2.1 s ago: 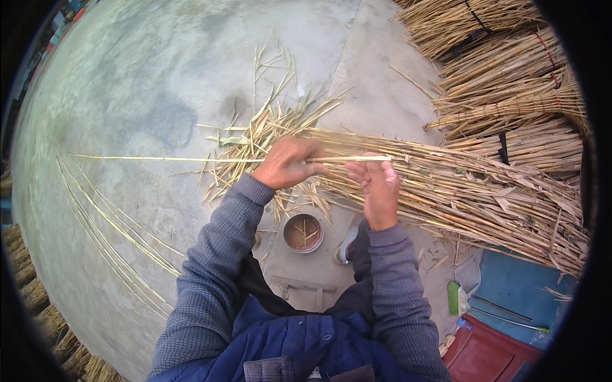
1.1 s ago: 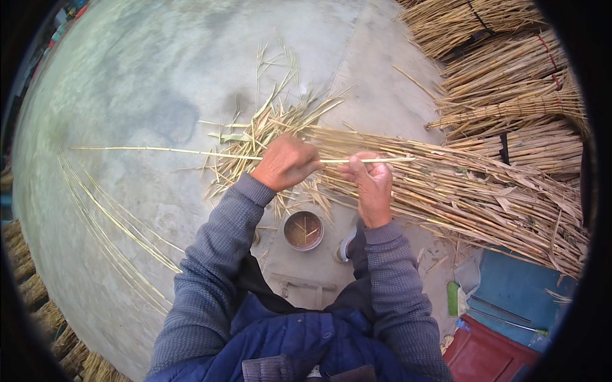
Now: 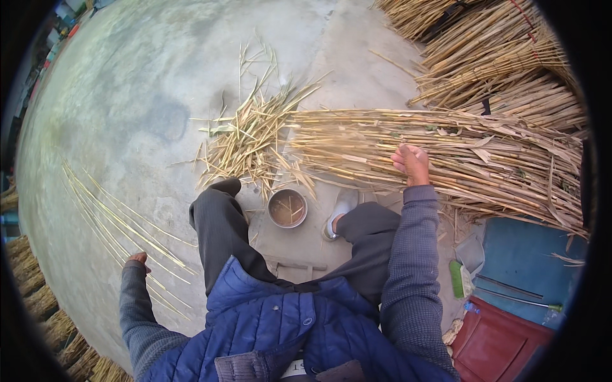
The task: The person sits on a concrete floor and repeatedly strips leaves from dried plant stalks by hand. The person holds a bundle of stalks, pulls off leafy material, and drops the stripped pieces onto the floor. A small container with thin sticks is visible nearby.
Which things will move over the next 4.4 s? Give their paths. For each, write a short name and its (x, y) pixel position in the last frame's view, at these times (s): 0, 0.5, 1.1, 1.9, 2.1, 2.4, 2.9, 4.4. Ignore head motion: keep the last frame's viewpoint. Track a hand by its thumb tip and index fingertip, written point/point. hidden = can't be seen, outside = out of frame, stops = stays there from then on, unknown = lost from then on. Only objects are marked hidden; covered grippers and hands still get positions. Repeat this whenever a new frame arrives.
long reed stalk with leafy tip: hidden (397, 150) (365, 138) (338, 127) (339, 128) (340, 127) (338, 127) (333, 130)
left hand: (149, 269)/(145, 257) (254, 152)/(250, 140) (254, 138)/(251, 128) (237, 133)/(231, 133) (229, 130)/(221, 128) (223, 133)/(218, 130) (207, 107)/(208, 111) (220, 118)/(219, 120)
right hand: (401, 145)/(398, 148) (397, 143)/(393, 150) (372, 130)/(366, 130) (368, 123)/(361, 126) (364, 123)/(358, 127) (368, 123)/(361, 126) (364, 123)/(357, 125) (353, 122)/(346, 127)

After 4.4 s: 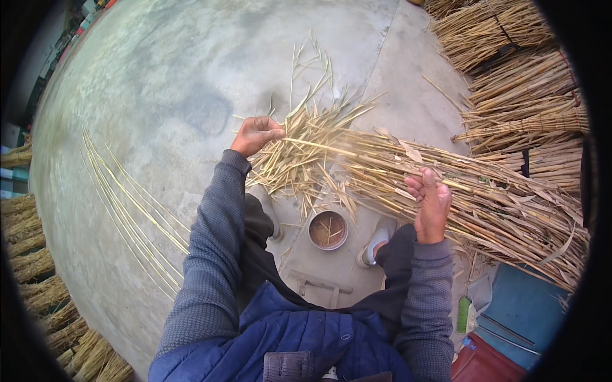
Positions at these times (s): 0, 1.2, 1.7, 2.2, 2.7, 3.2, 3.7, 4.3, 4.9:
long reed stalk with leafy tip: (406, 172) (422, 181) (420, 182) (415, 178) (435, 183) (427, 175) (402, 172) (391, 156) (373, 157)
left hand: (282, 129)/(280, 130) (384, 181)/(379, 170) (335, 129)/(327, 126) (362, 163)/(358, 163) (354, 149)/(347, 134) (322, 151)/(318, 146) (372, 172)/(373, 160) (361, 154)/(357, 147) (323, 149)/(319, 127)
right hand: (429, 170)/(419, 171) (431, 175)/(426, 175) (428, 177)/(425, 174) (429, 174)/(426, 172) (421, 173)/(417, 172) (436, 171)/(430, 168) (412, 171)/(406, 170) (404, 161)/(403, 151) (407, 158)/(401, 156)

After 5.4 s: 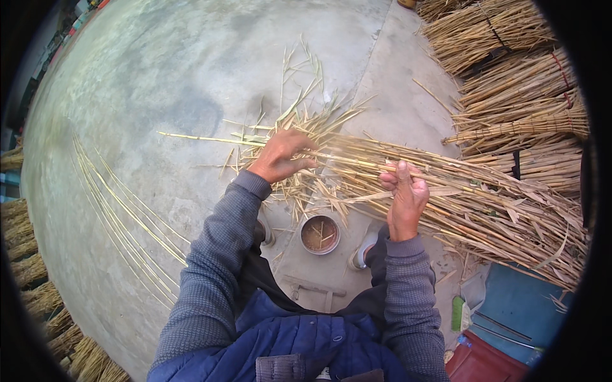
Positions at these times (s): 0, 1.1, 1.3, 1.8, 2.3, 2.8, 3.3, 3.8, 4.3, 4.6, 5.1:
long reed stalk with leafy tip: (359, 162) (364, 158) (359, 159) (376, 167) (380, 169) (370, 178) (358, 173) (352, 176) (363, 168) (363, 164) (359, 162)
left hand: (314, 160)/(311, 152) (247, 117)/(243, 115) (288, 135)/(279, 122) (298, 120)/(296, 123) (326, 159)/(319, 153) (355, 154)/(351, 155) (322, 169)/(319, 169) (298, 130)/(293, 131) (328, 164)/(321, 159) (326, 163)/(324, 149) (327, 144)/(322, 138)
right hand: (403, 162)/(397, 163) (409, 164)/(405, 165) (407, 164)/(404, 164) (403, 169)/(401, 168) (415, 171)/(404, 176) (391, 178)/(386, 176) (392, 175)/(388, 174) (392, 178)/(388, 177) (392, 169)/(386, 167) (399, 168)/(392, 168) (396, 165)/(386, 173)

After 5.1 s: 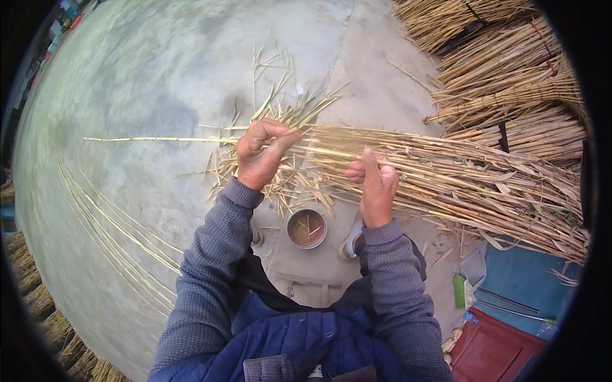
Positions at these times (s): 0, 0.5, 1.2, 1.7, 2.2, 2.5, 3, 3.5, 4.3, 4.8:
long reed stalk with leafy tip: (330, 152) (324, 151) (324, 152) (322, 152) (323, 155) (323, 157) (330, 162) (325, 160) (317, 159) (313, 159)
left hand: (292, 138)/(285, 132) (282, 149)/(276, 133) (257, 121)/(252, 121) (281, 151)/(272, 147) (287, 154)/(280, 149) (288, 157)/(281, 152) (317, 168)/(315, 158) (319, 168)/(315, 159) (279, 148)/(274, 140) (258, 126)/(255, 127)
right hand: (368, 151)/(361, 160) (366, 149)/(359, 159) (370, 152)/(364, 161) (369, 152)/(364, 161) (370, 152)/(364, 162) (372, 153)/(364, 162) (354, 157)/(347, 161) (359, 157)/(353, 157) (361, 154)/(357, 154) (358, 154)/(355, 151)

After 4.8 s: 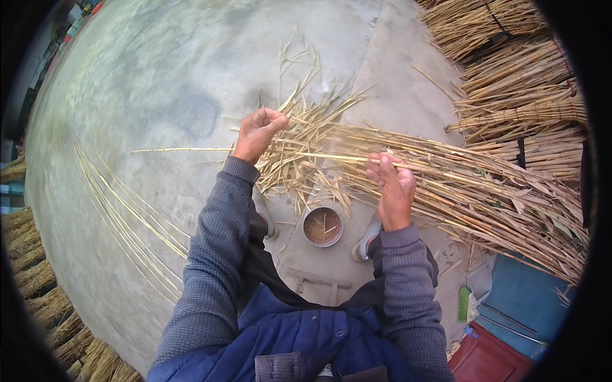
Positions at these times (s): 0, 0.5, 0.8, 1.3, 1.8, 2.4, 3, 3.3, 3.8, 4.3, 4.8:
long reed stalk with leafy tip: (339, 158) (344, 148) (342, 156) (337, 154) (344, 150) (345, 150) (348, 157) (347, 153) (264, 147) (310, 150) (337, 157)
left hand: (286, 120)/(282, 121) (289, 145)/(282, 140) (332, 162)/(330, 145) (287, 117)/(284, 117) (329, 154)/(321, 147) (341, 152)/(335, 147) (334, 143)/(327, 129) (336, 153)/(330, 151) (344, 161)/(335, 152) (347, 157)/(342, 150) (311, 128)/(302, 115)
right hand: (384, 157)/(381, 154) (397, 153)/(393, 152) (378, 153)/(373, 157) (383, 152)/(378, 160) (383, 152)/(376, 153) (371, 155)/(365, 153) (379, 152)/(372, 156) (389, 152)/(385, 147) (387, 153)/(385, 148) (380, 151)/(376, 147) (378, 153)/(377, 151)

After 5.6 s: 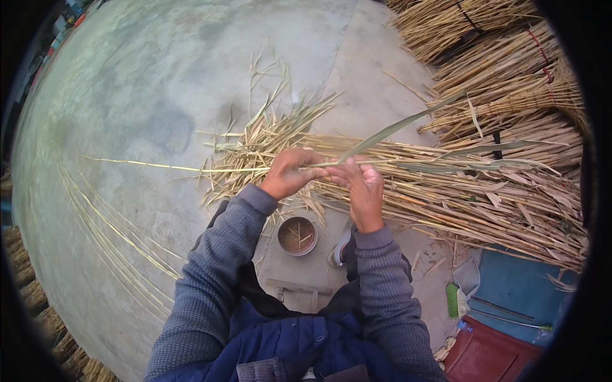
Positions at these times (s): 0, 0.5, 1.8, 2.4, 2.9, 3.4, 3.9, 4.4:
long reed stalk with leafy tip: (311, 166) (300, 167) (288, 173) (286, 156) (288, 152) (274, 169) (271, 165) (250, 188)
left hand: (325, 174)/(321, 160) (275, 140)/(266, 132) (305, 141)/(303, 144) (286, 130)/(280, 119) (297, 152)/(289, 150) (324, 172)/(321, 164) (277, 147)/(266, 137) (297, 189)/(290, 189)
right hand: (351, 158)/(342, 159) (348, 159)/(341, 157) (356, 167)/(347, 165) (363, 160)/(353, 161) (368, 159)/(364, 155) (346, 161)/(345, 161) (359, 158)/(358, 158) (335, 163)/(332, 164)

